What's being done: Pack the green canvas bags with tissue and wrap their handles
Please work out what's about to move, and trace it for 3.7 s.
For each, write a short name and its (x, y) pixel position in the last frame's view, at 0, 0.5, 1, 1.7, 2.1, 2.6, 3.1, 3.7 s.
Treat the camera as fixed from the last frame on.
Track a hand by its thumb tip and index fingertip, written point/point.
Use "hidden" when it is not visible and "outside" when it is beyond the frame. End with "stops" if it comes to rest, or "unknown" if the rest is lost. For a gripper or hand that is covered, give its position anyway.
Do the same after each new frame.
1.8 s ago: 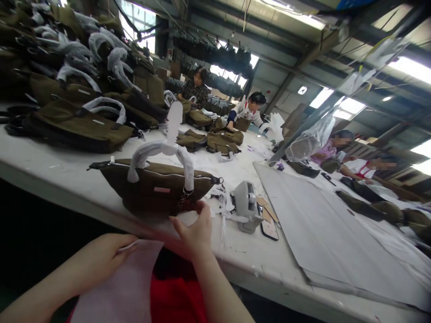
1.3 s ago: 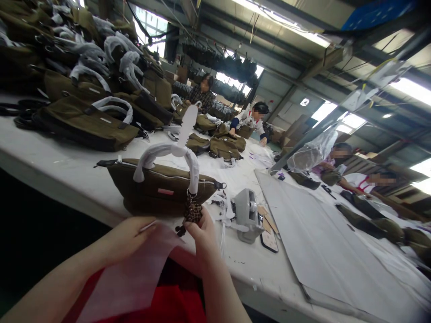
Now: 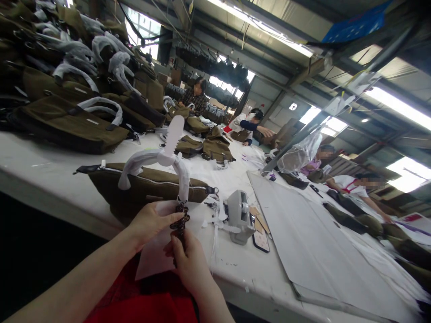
white tissue sheet: (165, 244) (168, 238) (163, 245) (162, 242) (161, 243) (155, 250) (153, 258) (152, 249)
dark knotted bag charm: (180, 224) (177, 226) (163, 234) (163, 228) (165, 220) (161, 239) (160, 249) hidden
left hand: (185, 213)/(184, 207) (183, 214)/(184, 205) (176, 211)/(177, 202) (175, 208)/(176, 204) (174, 203)/(177, 201) (178, 208)/(178, 208) (170, 206)/(167, 215) (177, 201)/(180, 193)
right hand: (174, 238)/(170, 241) (200, 212)/(199, 219) (174, 208)/(177, 216) (183, 207)/(186, 209) (187, 208)/(182, 207) (178, 206)/(176, 215) (178, 205)/(182, 219) (176, 204)/(175, 217)

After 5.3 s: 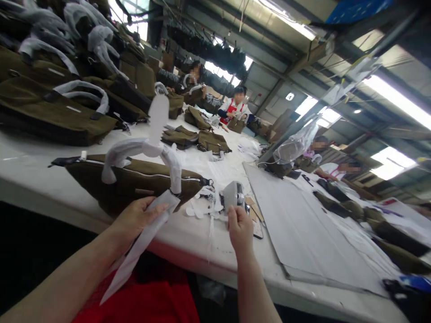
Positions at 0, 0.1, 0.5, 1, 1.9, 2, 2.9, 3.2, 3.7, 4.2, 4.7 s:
white tissue sheet: (141, 240) (141, 242) (144, 238) (147, 234) (150, 235) (148, 235) (147, 237) (146, 237) (139, 245) (147, 244) (150, 235)
right hand: (230, 207)/(228, 216) (250, 207)/(247, 212) (247, 210)/(242, 214) (250, 225)/(245, 230) (180, 204)/(177, 213) (174, 204)/(172, 214) (168, 203)/(170, 215) (169, 201)/(171, 216) (169, 202)/(173, 216) (177, 215)/(167, 229) (157, 224)/(155, 235)

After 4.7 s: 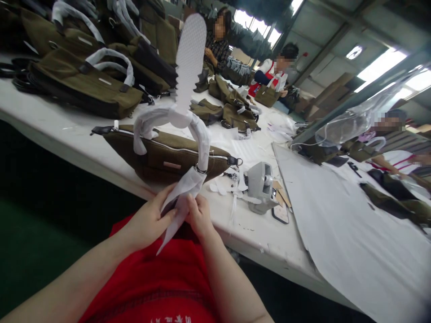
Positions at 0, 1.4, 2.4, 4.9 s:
white tissue sheet: (179, 205) (168, 200) (164, 199) (178, 201)
left hand: (177, 208)/(179, 185) (160, 215)/(155, 193) (146, 214)/(142, 189) (175, 215)/(174, 217)
right hand: (185, 196)/(183, 205) (180, 186)/(172, 203) (181, 183)/(176, 199) (273, 209)/(269, 215)

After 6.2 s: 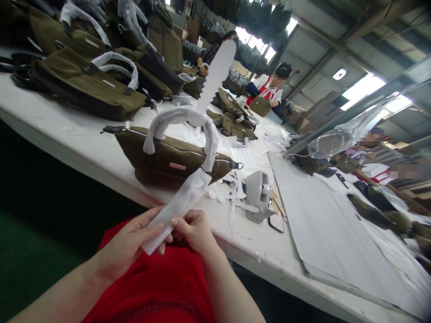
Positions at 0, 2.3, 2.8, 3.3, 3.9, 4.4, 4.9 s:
white tissue sheet: (176, 210) (186, 205) stops
brown barcode hang tag: hidden (282, 226) (188, 259) (187, 260) (151, 225) (116, 180) (132, 179)
right hand: (171, 218)/(175, 233) (288, 228)/(283, 214) (191, 254)/(183, 249) (201, 230)/(188, 230) (185, 182)/(178, 188) (151, 134)/(152, 148) (143, 150)/(141, 151)

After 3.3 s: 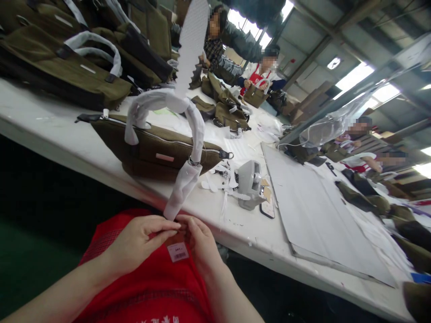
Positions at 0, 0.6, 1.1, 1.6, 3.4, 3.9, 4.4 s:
olive green canvas handbag: (156, 150) (156, 150) (156, 150) (157, 146) (157, 142) stops
brown barcode hang tag: (176, 247) (139, 215) (96, 170) (114, 168) (105, 168) (109, 166) (111, 166)
left hand: (174, 232)/(181, 230) (125, 198)/(127, 210) (105, 154)/(107, 164) (111, 137)/(121, 145) (107, 113)/(116, 136) (108, 113)/(114, 142) (106, 111)/(116, 136)
right hand: (190, 218)/(179, 219) (170, 170)/(164, 177) (131, 119)/(134, 135) (125, 138)/(124, 140) (126, 144)/(127, 153) unknown

